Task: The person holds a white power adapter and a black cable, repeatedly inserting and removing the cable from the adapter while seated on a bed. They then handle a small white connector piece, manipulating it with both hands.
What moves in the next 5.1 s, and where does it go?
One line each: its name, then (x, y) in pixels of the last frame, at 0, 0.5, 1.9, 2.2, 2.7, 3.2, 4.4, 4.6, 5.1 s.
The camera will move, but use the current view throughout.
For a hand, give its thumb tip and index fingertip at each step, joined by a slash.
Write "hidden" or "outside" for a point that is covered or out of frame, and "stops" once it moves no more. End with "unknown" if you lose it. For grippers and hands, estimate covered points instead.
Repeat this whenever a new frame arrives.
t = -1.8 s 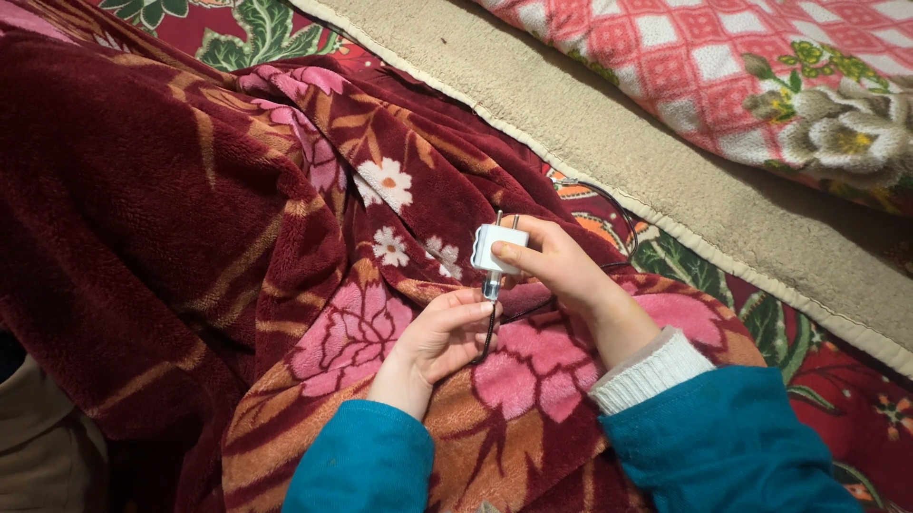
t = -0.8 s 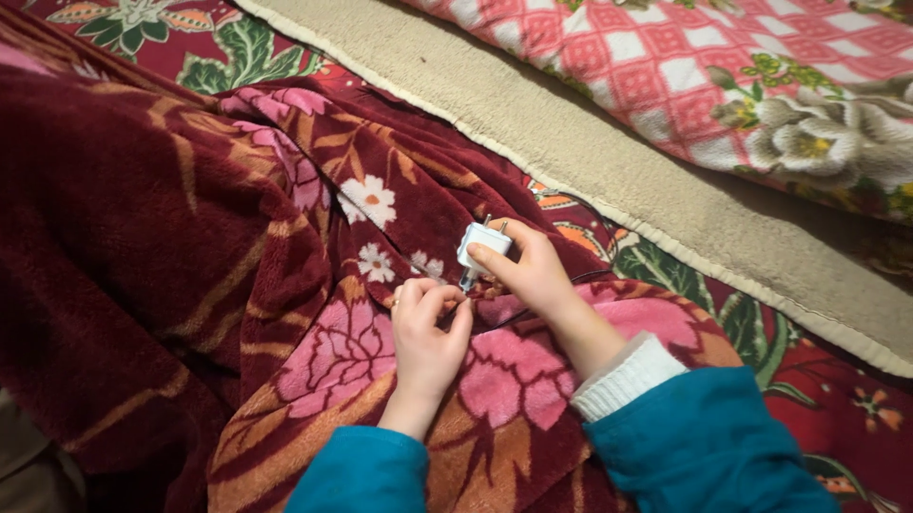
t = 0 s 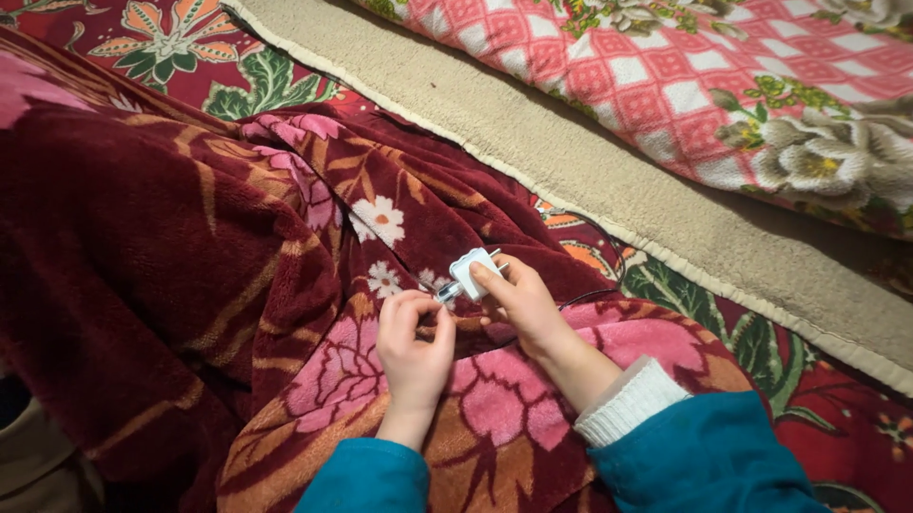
left hand: (440, 308)/(438, 310) (430, 308)/(418, 294) (440, 310)/(437, 301) (436, 311)/(432, 304) (436, 309)/(436, 300) (435, 308)/(433, 296) (429, 305)/(438, 288) (432, 299)/(442, 302) (432, 302)/(443, 302)

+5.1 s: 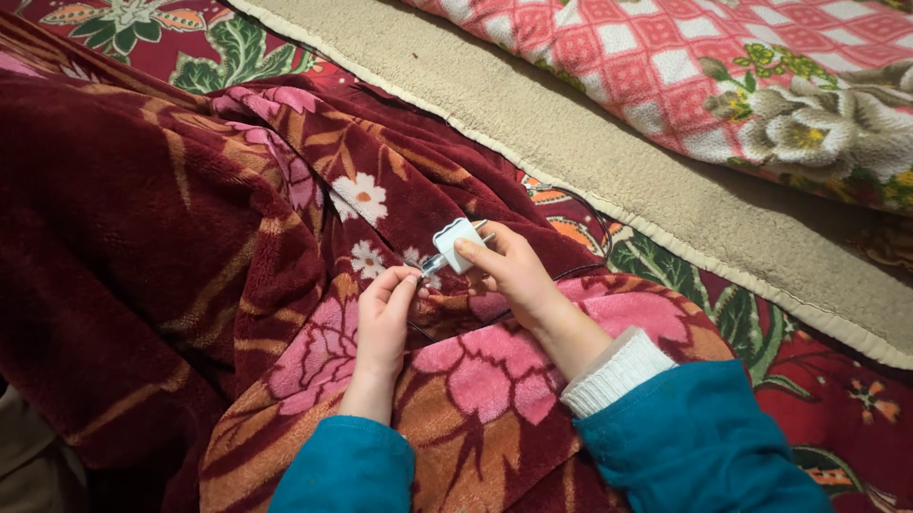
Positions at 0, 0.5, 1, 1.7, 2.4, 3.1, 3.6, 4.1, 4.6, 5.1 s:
white power adapter: (459, 244) (461, 243) (460, 245) (462, 244) (464, 240) (469, 239) (475, 243) (468, 241) (489, 225) (487, 227)
left hand: (415, 279)/(426, 278) (414, 279)/(421, 268) (422, 284)/(421, 272) (421, 277)/(426, 270) (423, 277)/(422, 265) (416, 278)/(418, 267) (418, 277)/(418, 268) (429, 277)/(422, 272) (417, 273)/(412, 265) (418, 272)/(410, 270)
right hand: (457, 244)/(456, 238) (457, 242)/(458, 237) (458, 244)/(458, 238) (459, 245)/(460, 238) (463, 234)/(463, 240) (471, 226)/(469, 239) (474, 229)/(474, 240) (465, 230)/(467, 237) (490, 210)/(487, 223) (486, 217)/(489, 225)

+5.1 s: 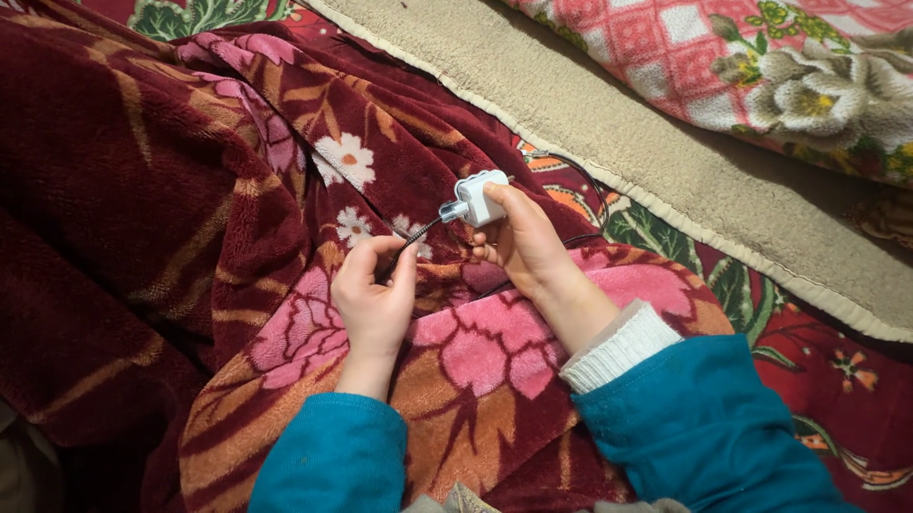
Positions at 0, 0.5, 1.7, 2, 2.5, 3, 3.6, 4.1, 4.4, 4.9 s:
white power adapter: (484, 197) (459, 213) stops
black cable: (412, 238) (411, 248) (400, 256) (406, 259) (408, 259) (412, 249) (416, 253) (412, 262) stops
left hand: (410, 244)/(401, 242) (406, 244)/(417, 242) (415, 253)/(414, 238) (424, 252)/(420, 241) (419, 256)/(422, 243) (413, 243)/(421, 240) (425, 248)/(430, 247) (427, 257)/(427, 245) stops
right hand: (484, 185)/(485, 194) (458, 211)/(459, 203) stops

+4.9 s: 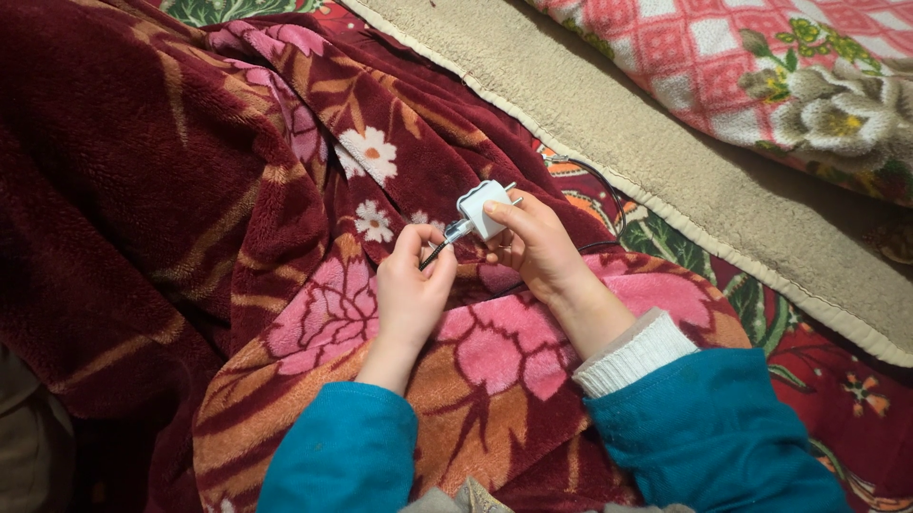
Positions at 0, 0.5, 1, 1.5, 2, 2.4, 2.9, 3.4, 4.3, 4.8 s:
white power adapter: (485, 208) (485, 210) (493, 201) (490, 206) (487, 207) (486, 209) (478, 215) (454, 197) stops
black cable: (431, 256) (432, 254) (431, 250) (430, 252) (429, 251) (427, 251) (437, 249) (452, 251) stops
left hand: (447, 252)/(443, 243) (446, 253)/(445, 245) (446, 247)/(446, 236) (448, 247)/(447, 233) (447, 247)/(444, 233) (443, 243)/(443, 234) (441, 250)/(450, 248) (456, 253)/(466, 250) (452, 249)/(461, 257) (449, 248)/(463, 258)
right hand: (482, 202)/(486, 204) (482, 202)/(485, 205) (493, 193)/(493, 198) (487, 197)/(489, 198) (484, 199)/(485, 204) (485, 198)/(485, 207) (454, 236)/(469, 223) (460, 254)/(460, 205) (462, 246)/(468, 208) (457, 245)/(467, 209)

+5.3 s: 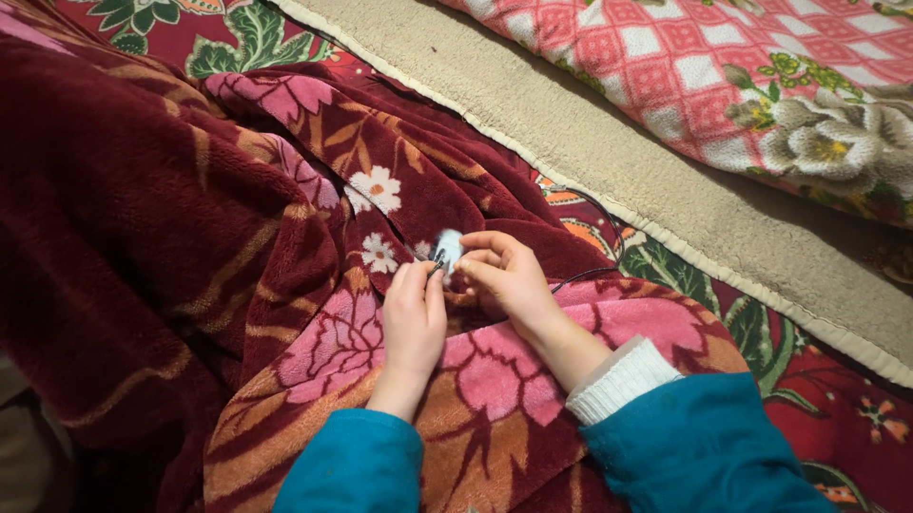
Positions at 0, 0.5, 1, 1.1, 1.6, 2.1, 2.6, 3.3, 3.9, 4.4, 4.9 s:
white power adapter: (448, 249) (470, 268) (494, 224) (499, 219) (498, 231) (491, 238) (504, 232) (482, 242) (496, 248) (489, 276) (503, 265)
black cable: (434, 268) (429, 265) (429, 249) (434, 252) (445, 271) (444, 277) (450, 268) (429, 277) (425, 260) (458, 274) (460, 265)
left hand: (436, 272)/(439, 271) (423, 269)/(436, 273) (421, 264)/(422, 248) (428, 266)/(430, 251) (452, 276)/(452, 267) (452, 275)/(451, 271) (449, 273)/(451, 267) (442, 273)/(442, 267) (410, 263)/(414, 258) (454, 276)/(456, 270) (451, 275)/(451, 268)
right hand: (462, 265)/(463, 241) (450, 299)/(452, 241) (484, 229)/(497, 212) (492, 218)/(499, 212) (488, 222)/(499, 223) (473, 234)/(488, 234) (497, 219)/(505, 229) (475, 240)/(490, 229) (479, 260)/(475, 233) (457, 283)/(442, 263) (475, 262)/(470, 257)

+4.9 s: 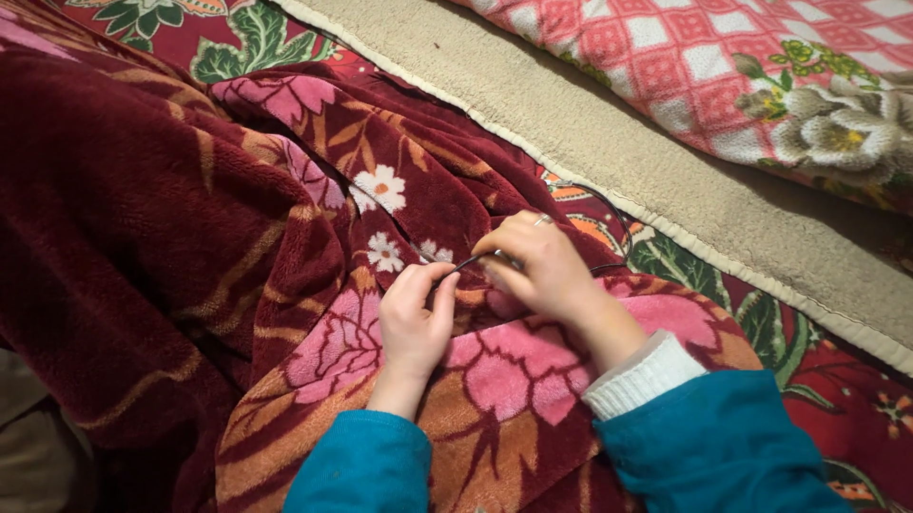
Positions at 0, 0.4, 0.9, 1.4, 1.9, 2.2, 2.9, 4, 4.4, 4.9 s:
white power adapter: (508, 264) (490, 276) (484, 288) (465, 285) (476, 268) (476, 255) stops
black cable: (464, 264) (457, 266) (457, 275) (430, 266) (429, 265) (433, 272) stops
left hand: (455, 274)/(455, 267) (451, 273)/(451, 266) (453, 280)/(456, 272) (422, 270)/(423, 261) (437, 267)/(429, 258) (445, 273)/(442, 262) (441, 272)/(442, 266) (444, 274)/(444, 267) stops
right hand: (479, 261)/(474, 256) (480, 264)/(479, 255) (466, 280)/(464, 271) (448, 319)/(448, 271) (462, 290)/(457, 252) (469, 277)/(459, 251) (469, 276)/(459, 251) (465, 279)/(454, 257) stops

